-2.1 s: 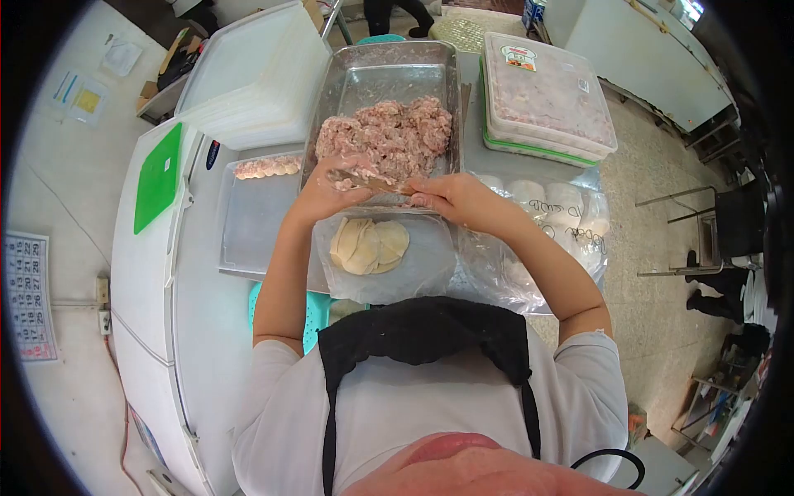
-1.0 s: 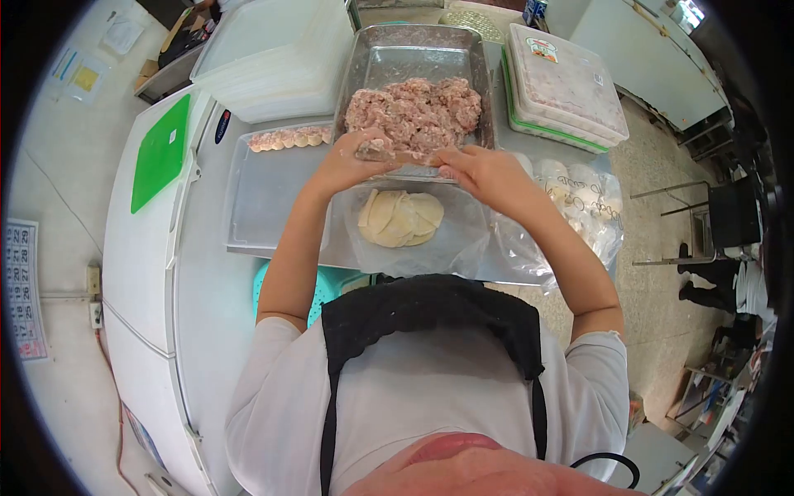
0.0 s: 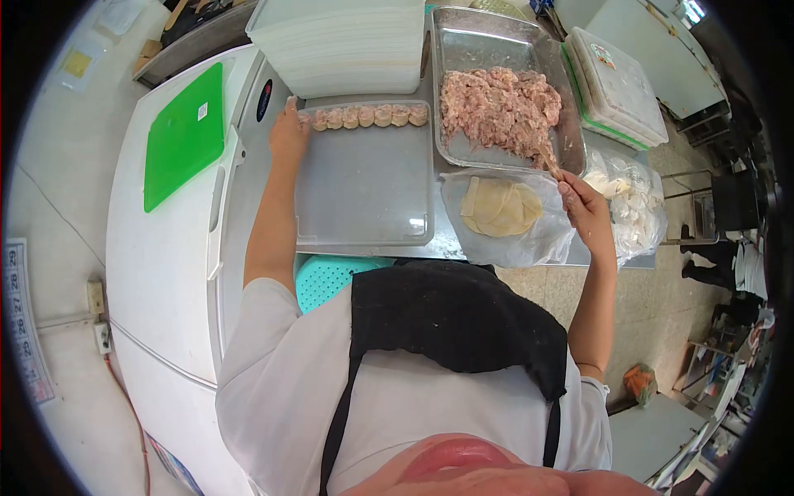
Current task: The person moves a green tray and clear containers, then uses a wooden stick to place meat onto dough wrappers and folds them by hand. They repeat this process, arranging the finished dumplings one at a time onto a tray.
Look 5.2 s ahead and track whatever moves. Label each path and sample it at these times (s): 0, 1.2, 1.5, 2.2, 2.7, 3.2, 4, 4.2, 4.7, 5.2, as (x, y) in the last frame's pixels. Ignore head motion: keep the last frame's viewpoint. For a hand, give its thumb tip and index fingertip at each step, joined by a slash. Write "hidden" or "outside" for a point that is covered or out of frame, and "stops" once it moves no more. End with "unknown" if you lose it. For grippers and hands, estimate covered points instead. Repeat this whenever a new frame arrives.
wooden spreading stick: (551, 162) (564, 168) (555, 167) (534, 165) (559, 146) (570, 149) (573, 149) (605, 130) (574, 147) (576, 132)
round dough wrapper / dumpling: hidden hidden (492, 200) (471, 183) (505, 196) (509, 142) (508, 124) (537, 114) (536, 138) (521, 125)
left hand: (305, 117)/(293, 94) (496, 175)/(502, 160) (502, 199)/(496, 190) (476, 163)/(478, 156) (517, 207)/(526, 197) (510, 121)/(514, 113) (508, 94)/(518, 91) (574, 127)/(546, 93) (566, 148)/(562, 137) (559, 143)/(542, 110)
right hand: (561, 182)/(556, 171) (586, 162)/(584, 164) (574, 171)/(572, 171) (550, 162)/(552, 164) (568, 142)/(558, 154) (579, 146)/(558, 154) (592, 166)/(585, 156) (624, 144)/(608, 134) (594, 156)/(579, 147) (599, 147)/(593, 137)

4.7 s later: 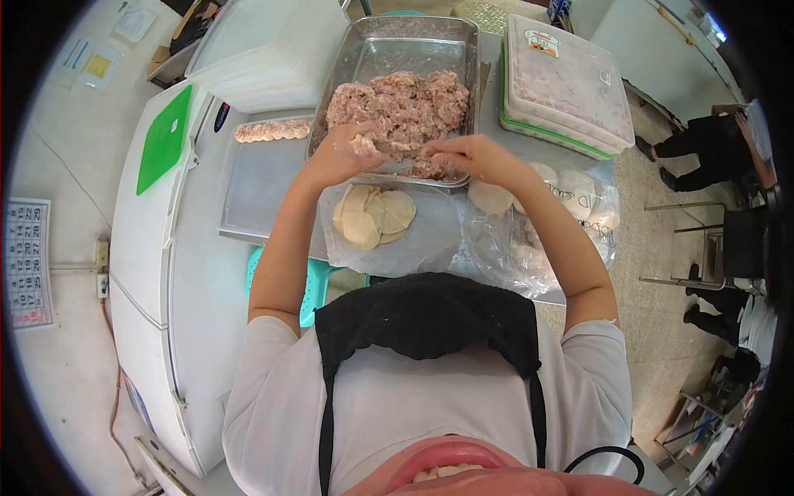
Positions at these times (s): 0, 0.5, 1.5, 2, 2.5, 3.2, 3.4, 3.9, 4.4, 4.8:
wooden spreading stick: (407, 149) (434, 132) (295, 167) (380, 177) (416, 173) (435, 165) (425, 171) (435, 175) (376, 114) (372, 138)
round dough wrapper / dumpling: (363, 145) (334, 137) (236, 162) (279, 147) (305, 142) stops
round dough wrapper / dumpling: hidden hidden hidden hidden hidden (334, 198) (319, 184) (328, 165) (335, 116) (331, 120)
left hand: (383, 152)/(379, 140) (356, 148)/(350, 116) (244, 173)/(245, 150) (284, 154)/(276, 122) (308, 144)/(301, 114) (327, 191)/(327, 188) (309, 180)/(316, 176) (319, 162)/(327, 152) (325, 108)/(339, 99) (294, 95)/(336, 89)
right hand: (437, 157)/(425, 149) (465, 147)/(463, 136) (303, 185)/(306, 170) (379, 210)/(391, 198) (430, 202)/(438, 208) (468, 157)/(473, 160) (449, 174)/(454, 173) (445, 174)/(464, 175) (382, 126)/(386, 122) (396, 158)/(397, 142)

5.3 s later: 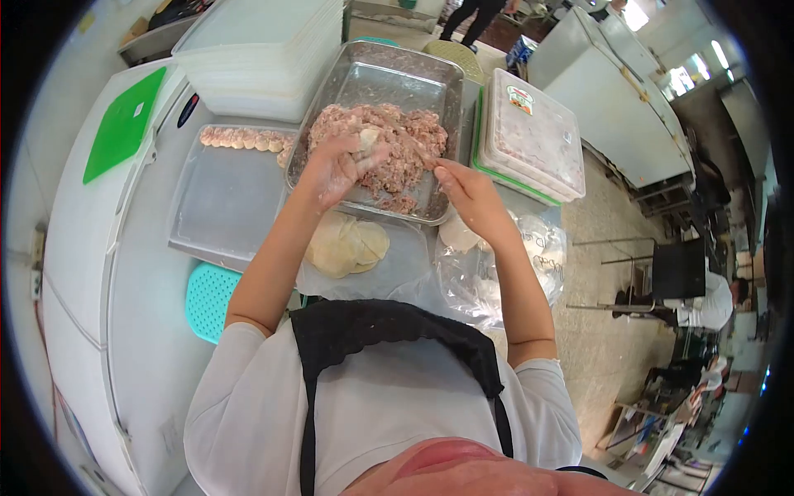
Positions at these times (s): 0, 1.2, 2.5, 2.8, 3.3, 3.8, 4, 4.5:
wooden spreading stick: (422, 157) (414, 184) (350, 200) (364, 215) (413, 220) (432, 207) (440, 193) (418, 207)
round dough wrapper / dumpling: (365, 144) (368, 167) (231, 168) (247, 164) (272, 155) stops
left hand: (340, 121)/(357, 111) (391, 184)/(388, 150) (235, 181)/(238, 157) (256, 168)/(251, 144) (277, 156)/(273, 129) (289, 149)/(295, 134) (278, 150)/(277, 131) (377, 249)/(375, 238)
right hand: (438, 169)/(431, 156) (445, 194)/(436, 181) (349, 221)/(355, 211) (367, 239)/(369, 228) (423, 255)/(419, 245) (458, 217)/(450, 218) (455, 202)/(458, 204) (441, 209)/(440, 209)

